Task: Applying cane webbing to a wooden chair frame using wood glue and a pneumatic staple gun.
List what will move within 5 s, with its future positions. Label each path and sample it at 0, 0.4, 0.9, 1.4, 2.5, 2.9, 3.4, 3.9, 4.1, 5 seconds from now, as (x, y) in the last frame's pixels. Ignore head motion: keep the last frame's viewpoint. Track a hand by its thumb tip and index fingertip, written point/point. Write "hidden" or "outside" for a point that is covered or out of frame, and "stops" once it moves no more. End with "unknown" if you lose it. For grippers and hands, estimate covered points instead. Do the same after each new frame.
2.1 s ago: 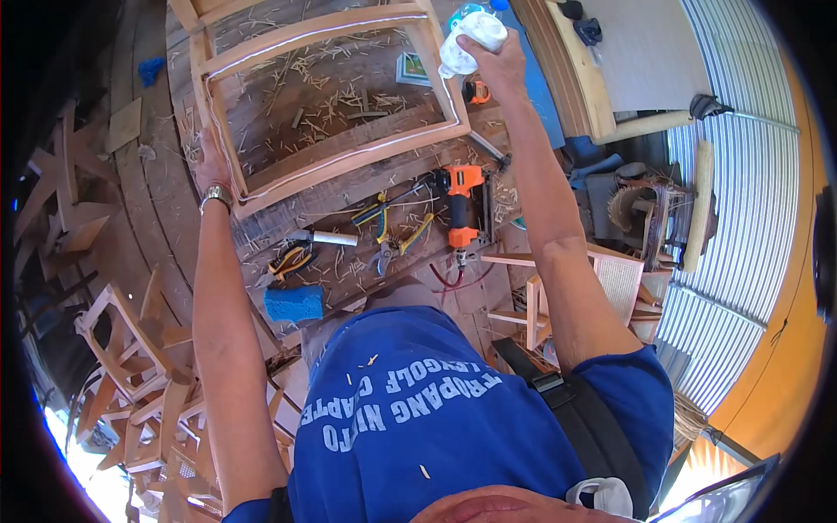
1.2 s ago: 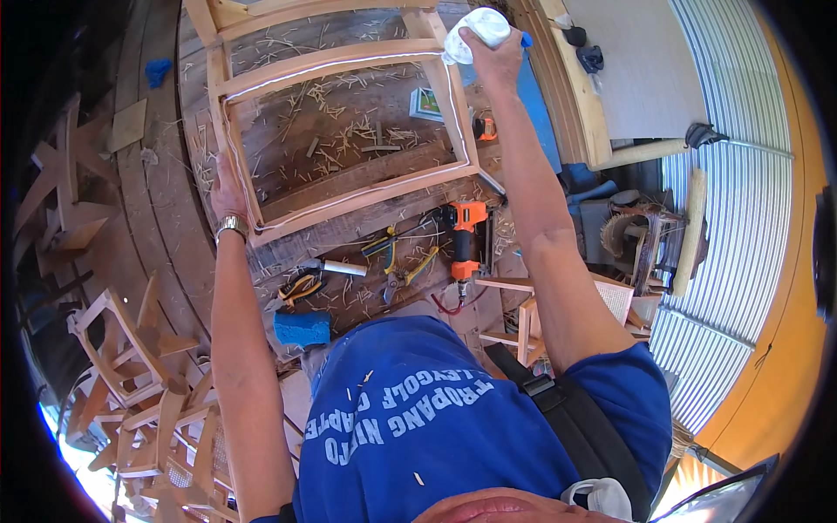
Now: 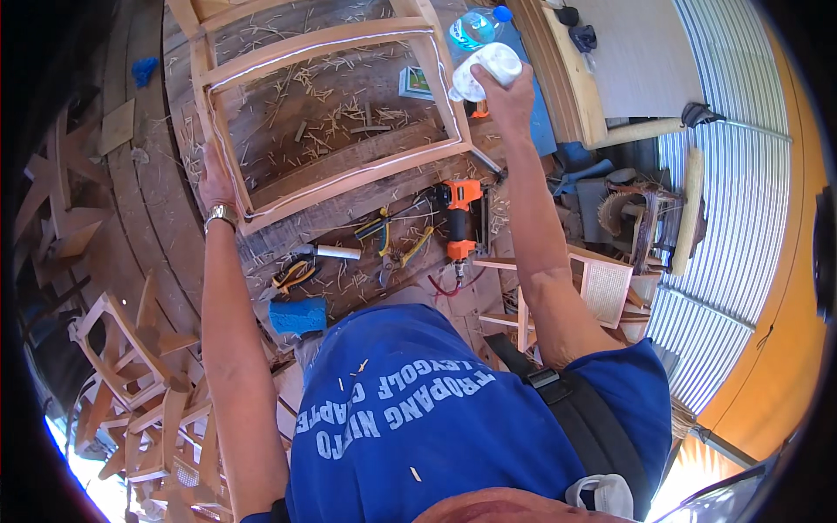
white glue bottle: (485, 72) (511, 136) (334, 16) (285, 30) outside hidden hidden hidden hidden hidden
left hand: (205, 145)/(216, 157) (207, 144)/(214, 161) (210, 150)/(220, 163) (210, 159)/(219, 164) (212, 159)/(229, 164) (217, 162)/(232, 169) (205, 152)/(226, 157) (196, 147)/(223, 161) stops
right hand: (475, 68)/(506, 61) (538, 129)/(521, 123) (330, 10)/(326, 4) (324, 38)/(322, 30) outside outside (457, 76)/(451, 56) (461, 76)/(426, 61) (461, 73)/(422, 66) (478, 110)/(437, 109)

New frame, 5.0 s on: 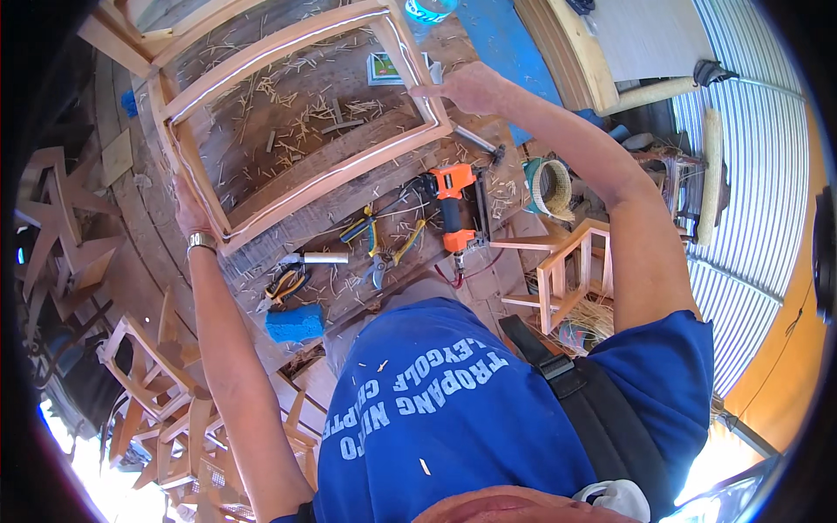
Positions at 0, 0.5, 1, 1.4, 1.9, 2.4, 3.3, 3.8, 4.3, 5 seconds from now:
left hand: (175, 173)/(203, 180) (174, 177)/(201, 182) (174, 174)/(203, 179) (176, 174)/(206, 180) (176, 173)/(206, 183) (174, 177)/(198, 186) (148, 275)/(160, 265) (254, 347)/(261, 338) (254, 338)/(250, 329) (293, 341)/(290, 340)
right hand: (460, 88)/(415, 93) (439, 55)/(405, 48) (438, 43)/(395, 45) (457, 85)/(408, 90) (452, 101)/(406, 92) (414, 138)/(376, 117) (358, 215)/(367, 189) (390, 246)/(402, 218) (495, 308)/(483, 315) (482, 370)/(475, 373)

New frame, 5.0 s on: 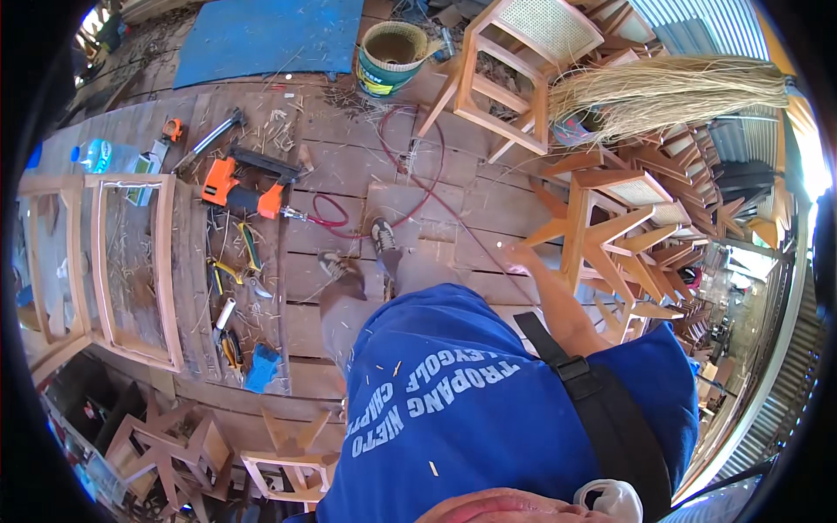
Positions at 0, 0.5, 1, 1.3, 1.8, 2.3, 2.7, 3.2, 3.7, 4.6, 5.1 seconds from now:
woven cane webbing sheet: (392, 51) (392, 51) (392, 51) (392, 51) (389, 49) outside outside (446, 89) (464, 78) (568, 74) (426, 158)
left hand: (333, 369)/(335, 369) (322, 360)/(323, 358) (330, 329)/(333, 332) (345, 328)/(348, 334) (351, 351)/(354, 358) (331, 335)/(333, 342) (320, 353)/(320, 357) (295, 315)/(298, 312) (293, 91)/(349, 90) outside (224, 212)/(224, 186)
right hand: (503, 246)/(504, 254) (470, 229)/(480, 218) (421, 75)/(426, 59) (403, 72)/(399, 55) (404, 58)/(403, 57) (457, 4)/outside outside/(504, 3) (492, 58)/(490, 63) (513, 65)/(504, 61) (524, 110)/(480, 101) (488, 98)/(469, 75)

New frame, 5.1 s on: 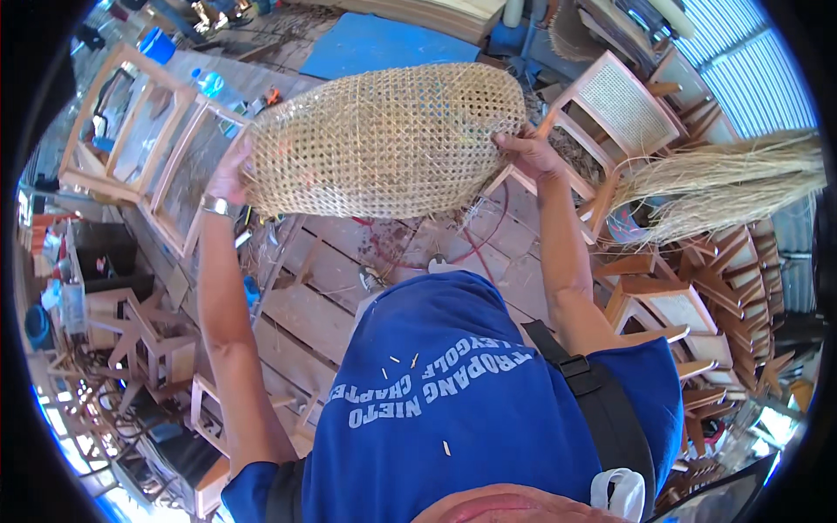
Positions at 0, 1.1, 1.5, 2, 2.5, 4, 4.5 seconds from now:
woven cane webbing sheet: (382, 144) (359, 162) (367, 172) (327, 203) (251, 206) (154, 281) (155, 255)
left hand: (258, 145)/(271, 134) (272, 215)/(266, 202) (270, 210)/(264, 196) (256, 219)/(251, 209) (178, 241)/(177, 222) (117, 349)/(109, 333) (109, 336)/(92, 319)
right hand: (498, 136)/(491, 114) (472, 152)/(458, 119) (470, 157)/(462, 144) (557, 210)/(560, 212) (482, 194)/(482, 203) (451, 228)/(456, 218) (264, 171)/(265, 172)

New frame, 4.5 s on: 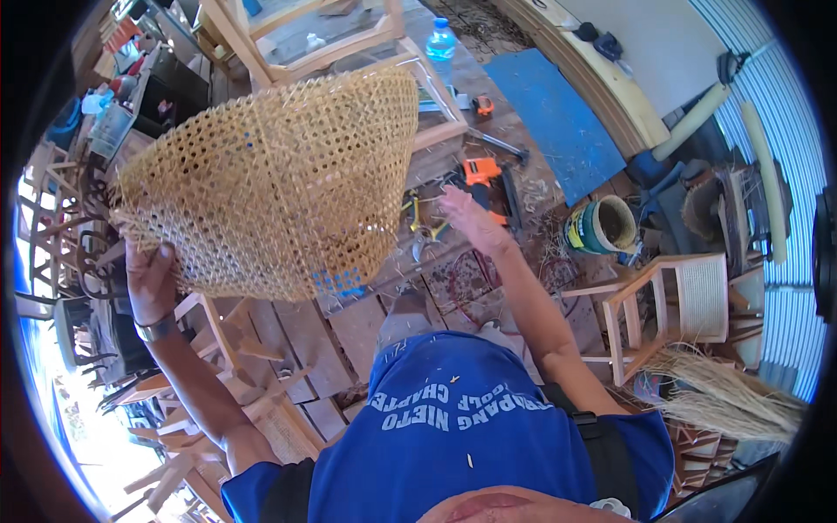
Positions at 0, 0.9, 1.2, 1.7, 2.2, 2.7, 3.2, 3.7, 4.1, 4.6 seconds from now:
woven cane webbing sheet: (277, 186) (173, 275) (234, 184) (330, 94) (351, 119) (367, 126) (361, 133) (363, 138) (363, 133) (359, 129)
left hand: (162, 251)/(144, 211) (99, 322)/(86, 297) (140, 263)/(127, 243) (244, 138)/(237, 126) (276, 157)/(264, 152) (290, 159)/(273, 156) (278, 159)/(261, 155) (291, 172)/(273, 167) stops
right hand: (466, 195)/(448, 184) (278, 224)/(268, 261) (343, 156)/(319, 171) (408, 61)/(414, 58) (423, 79)/(430, 78) (446, 107)/(459, 108) (444, 104)/(456, 108) (443, 111)/(463, 105) (450, 110)/(470, 110) (448, 113)/(469, 109)

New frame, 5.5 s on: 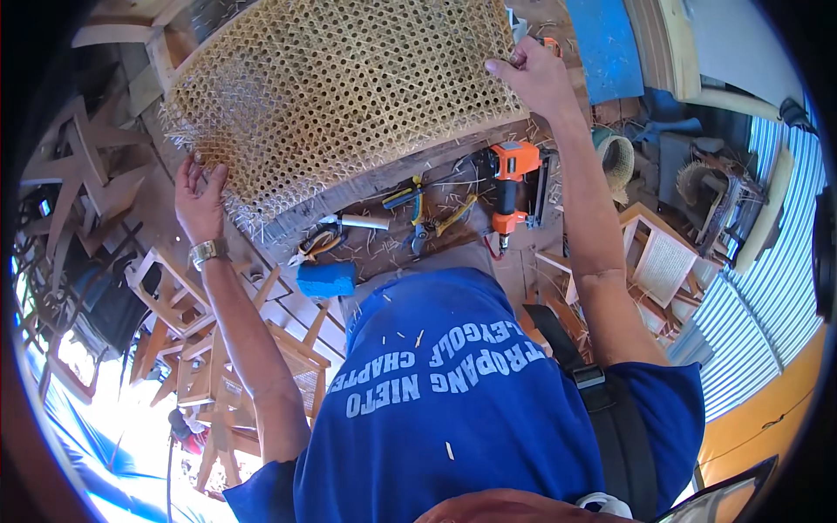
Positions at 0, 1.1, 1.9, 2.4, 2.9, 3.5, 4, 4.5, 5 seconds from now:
woven cane webbing sheet: (347, 92) (359, 89) (351, 70) (352, 62) (352, 61) (350, 62) (352, 90) (359, 96) (366, 79)
left hand: (221, 165)/(193, 154) (319, 123)/(279, 92) (330, 18)/(313, 6) (311, 6)/outside (312, 9)/outside (315, 0)/outside outside outside (306, 1)/outside
right hand: (487, 65)/(519, 69) (496, 68)/(531, 70) (498, 77)/(529, 85) (500, 82)/(531, 88) (503, 85)/(533, 91) (502, 83)/(532, 92) (499, 83)/(528, 73) (366, 177)/(367, 120) (381, 199)/(371, 151)

